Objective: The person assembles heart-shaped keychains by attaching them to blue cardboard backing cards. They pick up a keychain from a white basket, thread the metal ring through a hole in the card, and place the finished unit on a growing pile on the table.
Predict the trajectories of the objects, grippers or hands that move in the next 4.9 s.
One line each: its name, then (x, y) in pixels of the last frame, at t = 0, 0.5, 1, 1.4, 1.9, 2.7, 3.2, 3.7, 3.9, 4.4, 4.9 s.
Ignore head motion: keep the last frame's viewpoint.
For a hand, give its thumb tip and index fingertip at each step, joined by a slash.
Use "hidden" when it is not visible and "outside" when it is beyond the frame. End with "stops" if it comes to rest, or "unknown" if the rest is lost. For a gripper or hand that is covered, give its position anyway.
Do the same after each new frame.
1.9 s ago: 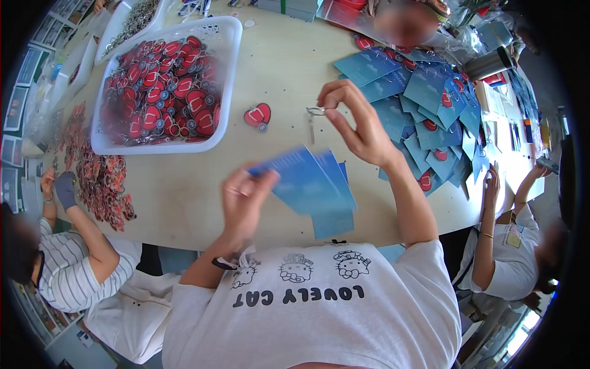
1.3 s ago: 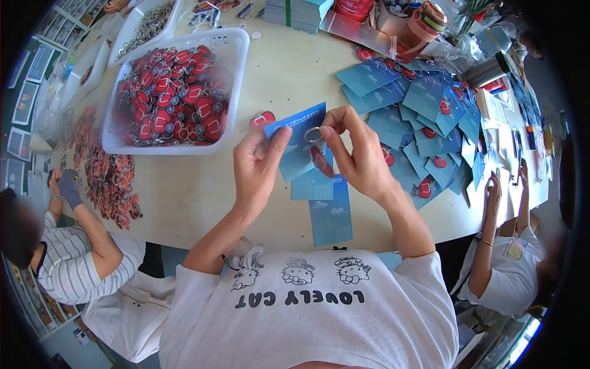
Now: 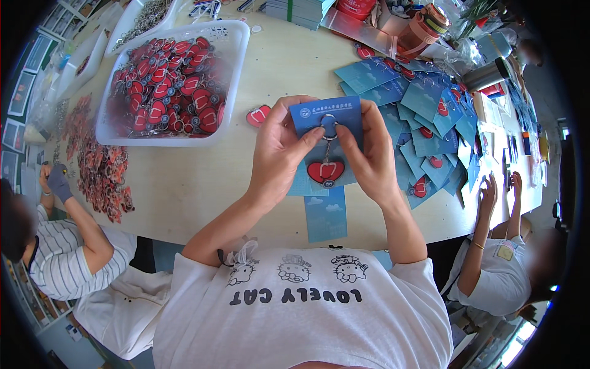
blue backing card: (327, 138) (424, 91) (438, 96) stops
blue backing card: (306, 186) (306, 186) (313, 162) (310, 161) (299, 145) (303, 168) (298, 138) (330, 121) (342, 119) (346, 126) (335, 142)
red heart keychain: (258, 115) (258, 115) (278, 95) (327, 91) (314, 150) (291, 124) (372, 122) (344, 144) (348, 132) (347, 142) (335, 160)
left hand: (323, 130)/(312, 98) (323, 185)/(305, 135) (318, 189)/(316, 143) (314, 186)/(286, 127) (311, 172)/(273, 120) (294, 146)/(299, 116) (286, 122)/(282, 118) (312, 106)/(317, 103) (323, 116)/(330, 106) (336, 121)/(339, 109) (330, 127)/(327, 110)
right hand: (339, 129)/(343, 107) (418, 79)/(437, 63) (280, 105)/(278, 90) (325, 98)/(319, 87) (324, 132)/(325, 138) (310, 142)/(303, 135) (369, 117)/(365, 106) (349, 115)/(350, 111) (347, 115)/(356, 108) (361, 116)/(383, 98) (343, 132)/(354, 102)

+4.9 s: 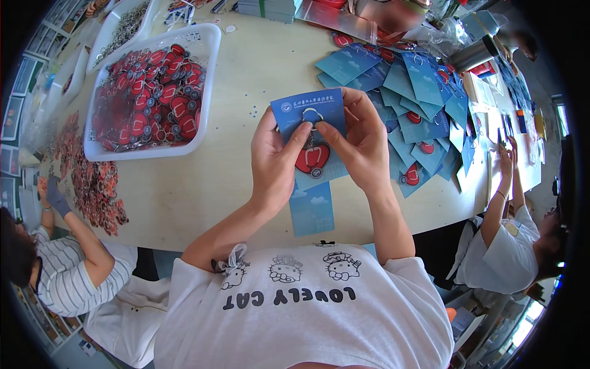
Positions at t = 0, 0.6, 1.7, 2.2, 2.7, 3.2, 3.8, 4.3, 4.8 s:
blue backing card: (313, 137) (301, 126) (327, 142) (329, 158) (454, 95) (452, 113) stops
red heart keychain: (313, 157) (306, 152) (321, 162) (324, 179) (447, 106) (445, 112) stops
blue backing card: (312, 208) (312, 208) (312, 208) (312, 208) (312, 208) (306, 216) (307, 220) (284, 169) (308, 169)
red heart keychain: hidden hidden hidden hidden hidden hidden (171, 65) (257, 49) (304, 179)
left hand: (307, 123)/(303, 105) (295, 123)/(289, 111) (310, 135)/(306, 123) (328, 153)/(329, 140) (310, 209)/(301, 164) (316, 208)/(301, 176) (311, 213)/(303, 198) (270, 142)/(281, 135) (290, 143)/(301, 142)
right hand: (320, 126)/(330, 94) (315, 133)/(313, 116) (338, 131)/(348, 113) (342, 156)/(350, 132) (459, 99)/(482, 93) (197, 68)/(190, 59) (175, 61)/(176, 55) (260, 66)/(250, 51) (315, 169)/(304, 167)

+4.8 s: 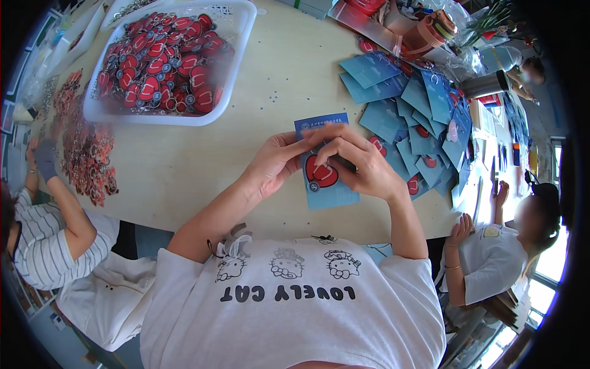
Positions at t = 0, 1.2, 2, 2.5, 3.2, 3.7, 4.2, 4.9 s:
blue backing card: (327, 161) (325, 133) (315, 119) (317, 121) (324, 129) (323, 113) (320, 118) (329, 127)
red heart keychain: (321, 170) (320, 161) (317, 153) (321, 152) (325, 158) (325, 146) (322, 150) (323, 154)
left hand: (309, 133)/(318, 134) (316, 120)/(311, 104) (304, 119)/(294, 104) (305, 117)/(296, 100) (314, 117)/(312, 103) (310, 119)/(303, 106) (307, 115)/(301, 106) (319, 119)/(313, 111)
right hand: (332, 163)/(325, 158) (331, 122)/(350, 94) (322, 132)/(327, 116) (325, 119)/(338, 109) (331, 120)/(346, 103) (325, 127)/(331, 113) (324, 129)/(338, 111) (330, 127)/(339, 132)

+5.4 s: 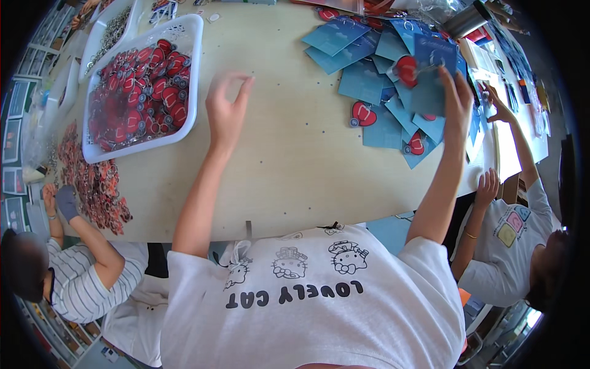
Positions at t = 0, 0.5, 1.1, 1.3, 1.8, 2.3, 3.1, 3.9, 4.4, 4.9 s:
blue backing card: (431, 76) (448, 81) stops
red heart keychain: (407, 70) (428, 77) stops
tiny blue paper scraps: hidden hidden (275, 166) (275, 166) (275, 166) (300, 202) (289, 225) hidden hidden hidden
left hand: (254, 80)/(244, 71) (319, 167)/(314, 120) (286, 212)/(310, 214) (294, 202)/(317, 205) (295, 202)/(321, 211) (300, 206)/(331, 213) (287, 207)/(317, 213) (266, 214)/(281, 219) (160, 121)/(161, 139) unknown
right hand: (443, 73)/(440, 75) (324, 82)/(321, 66) (267, 40)/(263, 36) (254, 13)/(256, 13) (227, 115)/(216, 112) (273, 143)/(267, 144) (270, 159)/(252, 162) (298, 186)/(287, 191) (318, 170)/(310, 169) (320, 181)/(310, 178)

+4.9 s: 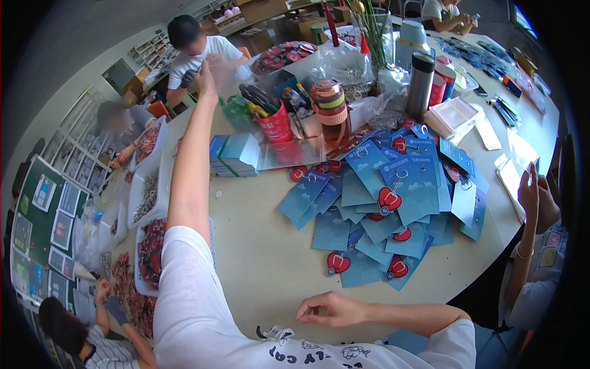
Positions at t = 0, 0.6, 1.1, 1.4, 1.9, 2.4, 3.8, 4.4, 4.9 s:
green band: (221, 153) (221, 153) (221, 153) (221, 153) (221, 153) (221, 153) (229, 153) (233, 151) (235, 151)
black-handled scissors: (259, 99) (259, 99) (259, 99) (259, 99) (259, 99) (259, 99) (259, 99) (259, 99) (271, 82)
left hand: (204, 61)/(221, 65) (235, 80)/(240, 75) (236, 77)/(232, 59) (229, 82)/(225, 69) (219, 77)/(220, 69) (190, 253)/(177, 229) (242, 164)/(228, 160) (248, 162)/(241, 162) (251, 160)/(242, 163)
right hand: (307, 318)/(301, 317) (306, 320)/(300, 317) (306, 321)/(300, 318) (306, 325)/(299, 321) (310, 321)/(308, 321) (315, 289)/(302, 277) (250, 164)/(256, 126) (253, 163)/(257, 125) (262, 79)/(267, 70)

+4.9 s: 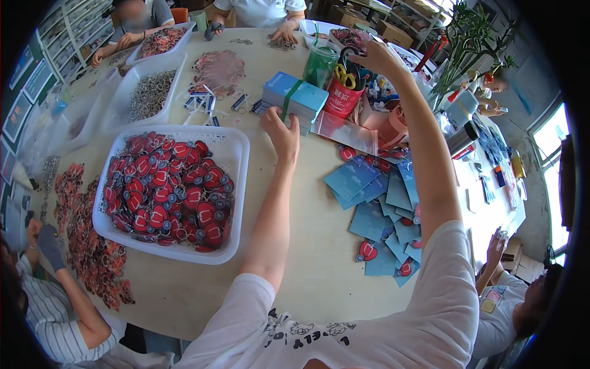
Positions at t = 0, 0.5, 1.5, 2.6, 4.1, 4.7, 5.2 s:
green band: (289, 98) (292, 100) (287, 95) (290, 98) (290, 102) (278, 122) (276, 122)
black-handled scissors: (354, 57) (394, 40) (355, 119) (339, 117) (338, 115) (402, 63) (361, 42)
left hand: (290, 115)/(280, 113) (288, 113)/(277, 112) (302, 103)/(306, 109) (296, 112)/(284, 110) (297, 112)/(287, 111) (284, 117)/(279, 116) (280, 115)/(275, 117)
right hand: (352, 50)/(357, 45) (407, 17)/(405, 26) (362, 135)/(355, 124) (339, 134)/(360, 121) (334, 115)/(354, 128) (416, 74)/(412, 58) (376, 46)/(372, 44)

